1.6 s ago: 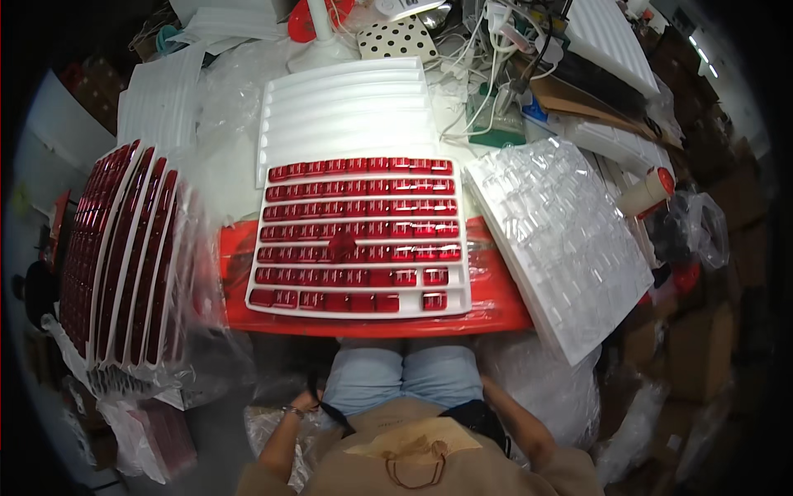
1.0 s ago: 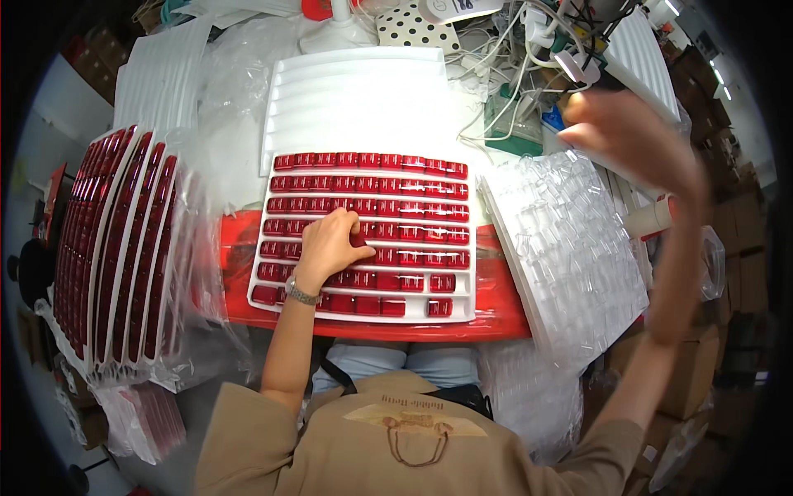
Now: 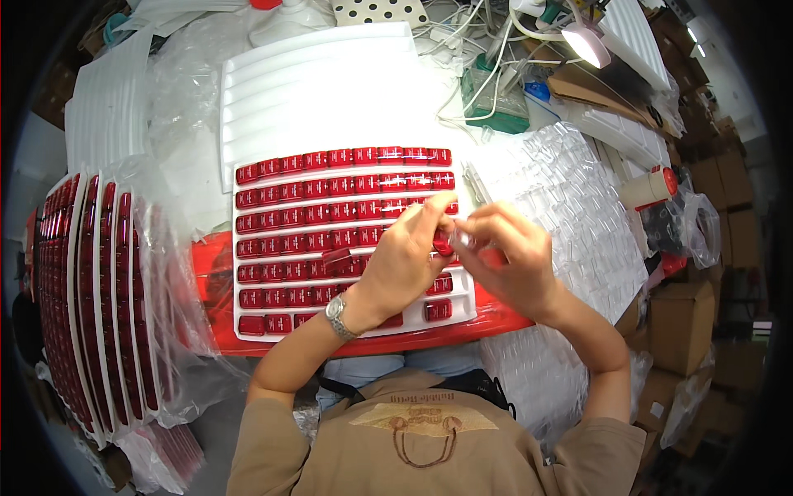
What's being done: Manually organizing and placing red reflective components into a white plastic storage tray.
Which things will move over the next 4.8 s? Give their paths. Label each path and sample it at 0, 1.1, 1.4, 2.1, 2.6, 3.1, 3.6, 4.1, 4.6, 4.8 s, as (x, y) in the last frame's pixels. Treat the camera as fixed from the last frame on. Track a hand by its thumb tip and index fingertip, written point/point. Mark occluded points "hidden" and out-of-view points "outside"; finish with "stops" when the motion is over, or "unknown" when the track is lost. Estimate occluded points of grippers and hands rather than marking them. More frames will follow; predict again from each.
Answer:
bunch of glossy red components: (442, 239) (410, 153) (400, 146) (410, 163) (419, 179) (440, 183) (397, 152) hidden hidden hidden
left hand: (449, 252)/(454, 195) (413, 157)/(413, 149) (406, 155)/(402, 138) (423, 170)/(426, 161) (443, 188)/(441, 174) (443, 190)/(445, 174) (413, 153)/(405, 133) (370, 54)/(375, 45) (390, 70)/(383, 48) (390, 79)/(376, 58)
right hand: (460, 241)/(464, 228) (473, 211)/(475, 202) (483, 122)/(490, 122) (483, 117)/(484, 107) (504, 163)/(515, 157) (534, 168)/(535, 162) (455, 173)/(449, 159) (453, 184)/(447, 176) (441, 191)/(434, 182) (455, 186)/(451, 176)

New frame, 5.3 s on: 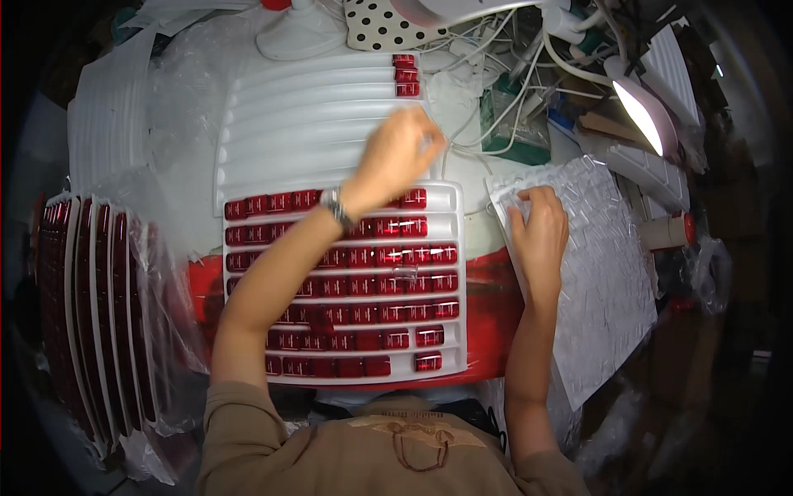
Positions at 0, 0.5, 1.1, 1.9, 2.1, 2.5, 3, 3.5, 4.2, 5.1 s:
bunch of glossy red components: hidden (445, 282) (445, 288) (405, 352) (375, 366) (311, 347) (346, 309) (408, 280) (409, 122) (405, 131)
left hand: (437, 150)/(423, 130) (448, 293)/(448, 264) (445, 287)/(447, 271) (426, 352)/(423, 316) (407, 372)/(392, 337) (311, 334)/(320, 330) (376, 317)/(366, 284) (419, 270)/(415, 245) (413, 165)/(412, 103) (444, 299)/(442, 282)
right hand: (515, 206)/(523, 190) (463, 272)/(470, 256) (498, 209)/(503, 200) (439, 307)/(446, 307) (386, 373)/(391, 305) (518, 272)/(517, 250) (493, 267)/(492, 242) (427, 263)/(432, 230) (481, 273)/(473, 262) (532, 209)/(526, 196)

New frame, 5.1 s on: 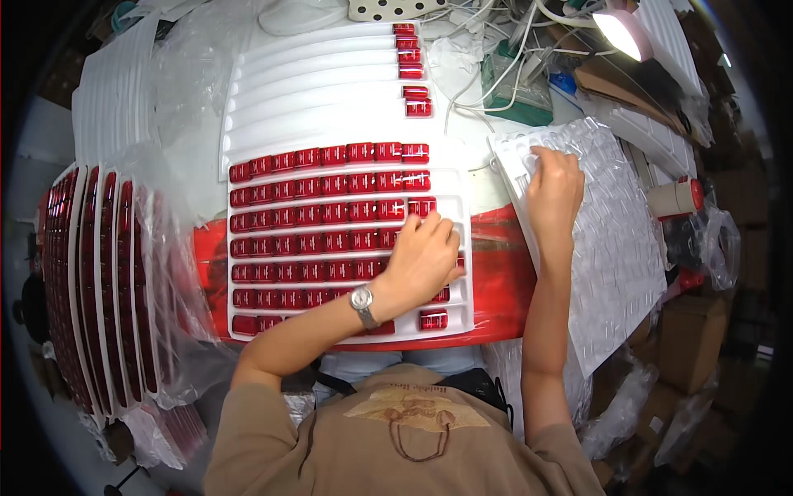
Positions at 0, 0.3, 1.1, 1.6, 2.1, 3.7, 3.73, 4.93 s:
glossy red component: (457, 263) (457, 271) (442, 204) (420, 128) stops
glossy red component: (415, 153) (415, 153) (415, 153) (418, 156) (438, 185) (411, 186) (410, 186) (442, 155)
glossy red component: hidden hidden hidden hidden hidden (376, 198) (376, 198) (404, 163)
left hand: (455, 259)/(454, 241) (458, 285)/(454, 257) (437, 207)/(441, 182) (418, 140)/(413, 125) (434, 202)/(435, 174) (409, 205)/(406, 177) (409, 205)/(405, 177) (409, 182)/(399, 161)
right hand: (542, 169)/(536, 156) (493, 248)/(492, 240) (460, 223)/(479, 188) (528, 206)/(538, 194) (460, 187)/(458, 155) (447, 202)/(445, 193) (444, 204)/(442, 193) (429, 165)/(437, 158)

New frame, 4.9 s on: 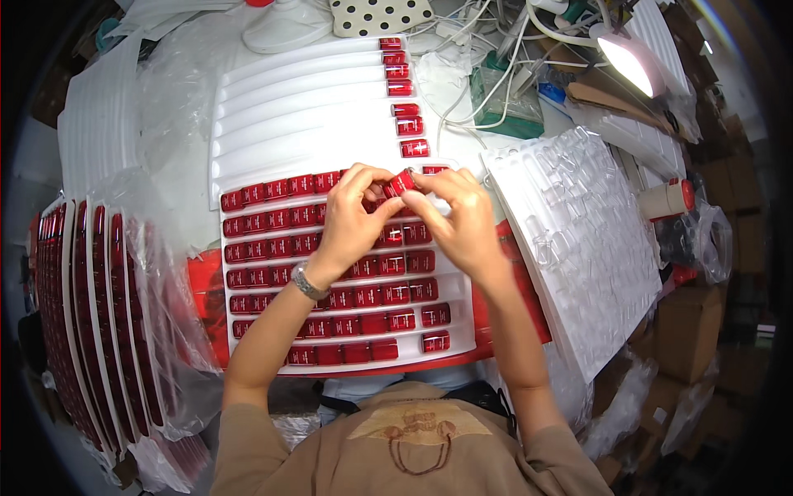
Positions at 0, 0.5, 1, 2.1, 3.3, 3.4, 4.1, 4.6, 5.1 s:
glossy red component: hidden hidden (408, 204) (427, 206) (432, 202) stops
glossy red component: hidden hidden hidden hidden hidden hidden hidden (333, 210) (376, 219)
left hand: (403, 203)/(392, 182) (370, 187)/(371, 168) (371, 193)/(369, 166) (421, 219)/(416, 196) (355, 213)/(349, 193) (354, 216)/(347, 197) (374, 211)/(368, 197) (336, 221)/(333, 200) (370, 238)/(367, 215)
right hand: (424, 186)/(431, 179) (535, 159)/(537, 149) (491, 185)/(506, 167) (482, 234)/(503, 198) (532, 227)/(533, 219) (489, 206)/(483, 196) (562, 218)/(572, 195) (428, 196)/(426, 182) (396, 220)/(399, 207)

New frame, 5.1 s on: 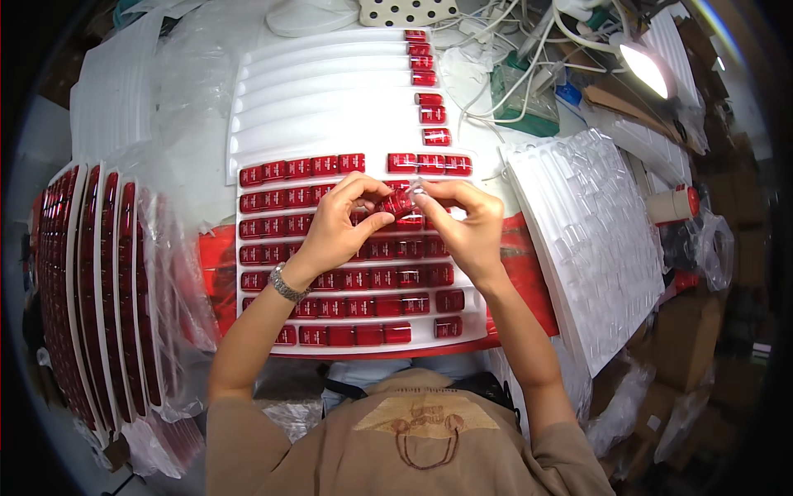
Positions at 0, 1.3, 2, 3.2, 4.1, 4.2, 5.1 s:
glossy red component: (398, 202) (383, 177) (356, 166) (368, 163) stops
glossy red component: hidden hidden hidden (326, 195) (341, 206) (342, 207) (340, 192)
left hand: (390, 220)/(388, 198) (377, 197)/(373, 170) (356, 180)/(356, 160) (340, 168)/(335, 152) (340, 217)/(338, 193) (339, 220)/(336, 198) (297, 202)/(294, 182)
right hand: (419, 204)/(422, 192) (398, 174)/(401, 156) (434, 144)/(424, 142) (562, 249)/(570, 227) (348, 202)/(343, 171) (347, 209)/(337, 167) (357, 202)/(358, 193)

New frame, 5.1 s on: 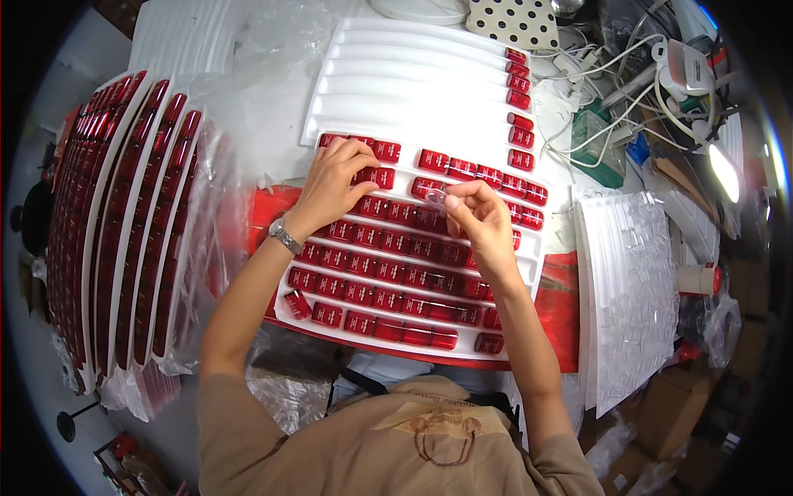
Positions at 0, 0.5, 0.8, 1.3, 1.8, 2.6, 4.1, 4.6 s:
glossy red component: hidden hidden hidden (348, 175) (352, 174) (365, 154) hidden hidden
left hand: (373, 186)/(377, 165) (372, 183)/(373, 163) (385, 190)/(389, 170) (347, 184)/(350, 164) (354, 186)/(354, 164) (373, 168)/(374, 144) (392, 169)/(398, 149) (360, 157)/(362, 140)
right hand: (443, 203)/(444, 195) (421, 198)/(436, 181) (539, 235)/(535, 208) (514, 212)/(522, 190) (501, 204)/(522, 170) (469, 154)/(463, 157) (593, 171)/(606, 162) (637, 192)/(638, 187)

